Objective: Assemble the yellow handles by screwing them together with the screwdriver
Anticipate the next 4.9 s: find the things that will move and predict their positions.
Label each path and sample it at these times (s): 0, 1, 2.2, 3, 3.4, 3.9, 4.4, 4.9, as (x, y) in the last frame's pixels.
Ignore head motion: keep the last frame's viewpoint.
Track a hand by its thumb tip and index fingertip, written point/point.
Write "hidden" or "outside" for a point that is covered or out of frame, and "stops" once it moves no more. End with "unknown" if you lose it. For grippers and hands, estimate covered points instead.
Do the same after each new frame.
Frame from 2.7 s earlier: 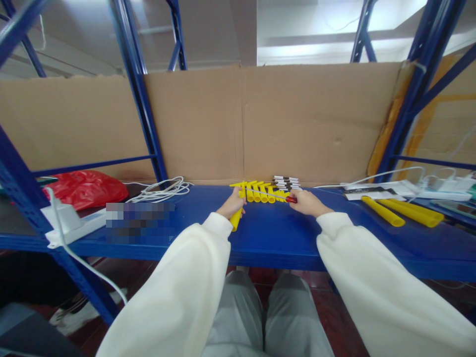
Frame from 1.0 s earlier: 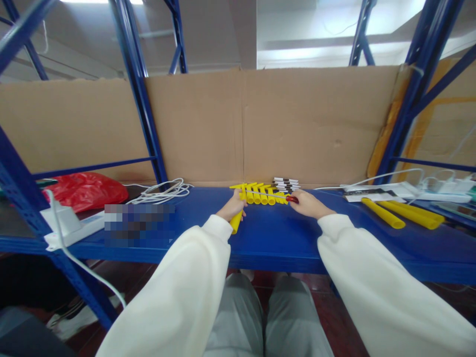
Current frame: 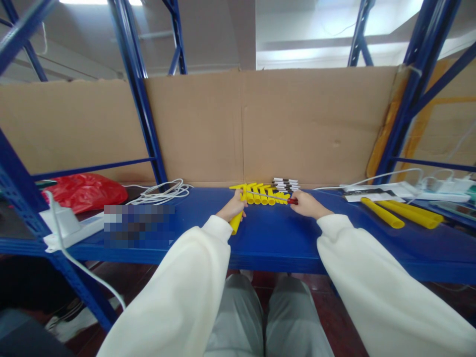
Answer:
red-handled screwdriver: (284, 200) (284, 201) (288, 213) stops
yellow T-shaped scraper handle: (238, 214) (238, 215) (252, 206) (258, 206) (258, 206) (259, 206) (253, 206) (254, 212)
left hand: (247, 200)/(244, 191) (247, 201)/(244, 191) (262, 200)/(264, 186) (268, 204)/(272, 191) (270, 204)/(274, 191) (271, 203)/(271, 189) (265, 201)/(263, 186) (268, 198)/(264, 183)
right hand: (291, 203)/(290, 203) (292, 205)/(291, 205) (277, 200)/(275, 197) (274, 195)/(274, 199) (272, 195)/(276, 199) (272, 196)/(276, 198) (302, 199)/(304, 202) (304, 193)/(301, 196)

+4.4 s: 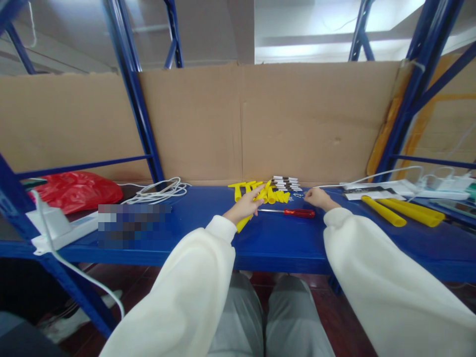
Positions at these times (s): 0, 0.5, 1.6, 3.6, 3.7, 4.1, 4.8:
yellow T-shaped scraper handle: (253, 205) (254, 211) (278, 193) (261, 201) stops
left hand: (265, 199)/(263, 184) (268, 197)/(264, 181) (285, 185)/(290, 180) (261, 204)/(277, 199) stops
right hand: (303, 198)/(304, 200) (304, 191)/(301, 194) (298, 189)/(297, 191) (305, 190)/(308, 191) unknown

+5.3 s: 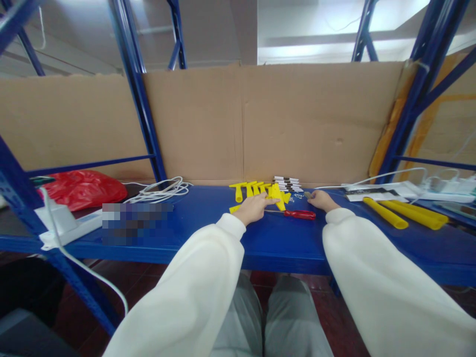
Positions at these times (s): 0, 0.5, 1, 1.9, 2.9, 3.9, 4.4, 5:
yellow T-shaped scraper handle: (261, 201) (261, 201) (261, 201) (262, 202) (262, 203) (249, 192) (259, 195) (270, 187)
left hand: (263, 204)/(277, 199) (263, 205)/(278, 199) (263, 204)/(278, 200) (263, 205)/(278, 199) (266, 205)/(282, 200) (250, 197)/(254, 184) (258, 201)/(264, 190) (260, 198)/(265, 182)
right hand: (308, 200)/(309, 198) (308, 200)/(308, 197) (308, 201)/(307, 199) (309, 199)/(311, 197) (284, 194)/(270, 188) (286, 191)/(286, 190) (277, 188)/(275, 190) (293, 177)/(294, 175)

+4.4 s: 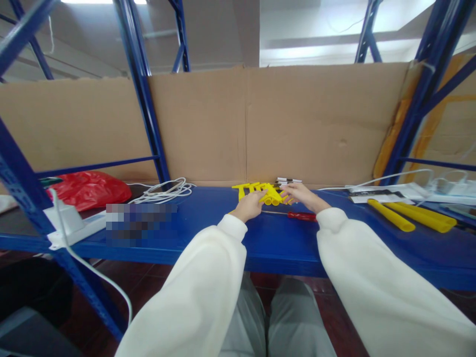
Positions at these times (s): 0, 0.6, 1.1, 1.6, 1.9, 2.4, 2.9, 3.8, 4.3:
yellow T-shaped scraper handle: (263, 196) (274, 188) (235, 187) (234, 192) (236, 192) (235, 191) stops
yellow T-shaped scraper handle: (388, 213) (388, 213) (388, 213) (388, 213) (388, 213) (388, 213) (388, 213) (388, 213) (377, 195)
black and white card sleeve: (376, 197) (376, 197) (376, 197) (376, 197) (376, 197) (376, 197) (376, 197) (376, 197) (364, 190)
left hand: (261, 202)/(268, 191) (264, 199)/(269, 183) (237, 194)/(233, 185) (240, 200)/(234, 193) (237, 200)/(236, 194) (236, 198)/(234, 190) (238, 201)/(235, 196) (241, 193)/(242, 184) (241, 193)/(244, 184)
right hand: (280, 189)/(278, 191) (297, 178)/(298, 176) (294, 180)/(295, 180) (291, 182)/(291, 182) (290, 183)/(291, 183) (289, 183)/(291, 184) (289, 184)/(290, 185) (343, 191)/(344, 186) (364, 199)/(371, 193)

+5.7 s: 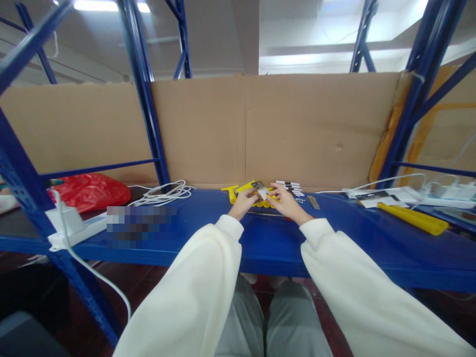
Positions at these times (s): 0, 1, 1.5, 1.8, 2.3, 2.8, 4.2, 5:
red-handled screwdriver: (283, 216) (283, 216) (283, 216) (283, 216) (283, 216) (283, 216) (288, 215) (286, 206)
yellow T-shaped scraper handle: (248, 188) (254, 194) (245, 193) (240, 195) (240, 193) (240, 196) (235, 205) (232, 209)
black and white card sleeve: (260, 189) (258, 188) (259, 191) (260, 193) (270, 182) (291, 173) (287, 182) (287, 182)
left hand: (264, 193)/(264, 190) (247, 189)/(247, 185) (245, 185)/(239, 182) (245, 185)/(233, 181) (241, 186)/(226, 182) (240, 189)/(232, 182) (243, 198)/(245, 195) (238, 202)/(239, 200)
right hand: (267, 198)/(266, 184) (268, 190)/(274, 192) (271, 186)/(275, 189) (270, 187)/(275, 190) (281, 180)/(285, 182) (300, 177)/(305, 177) (287, 216)/(291, 216) (286, 212)/(290, 211)

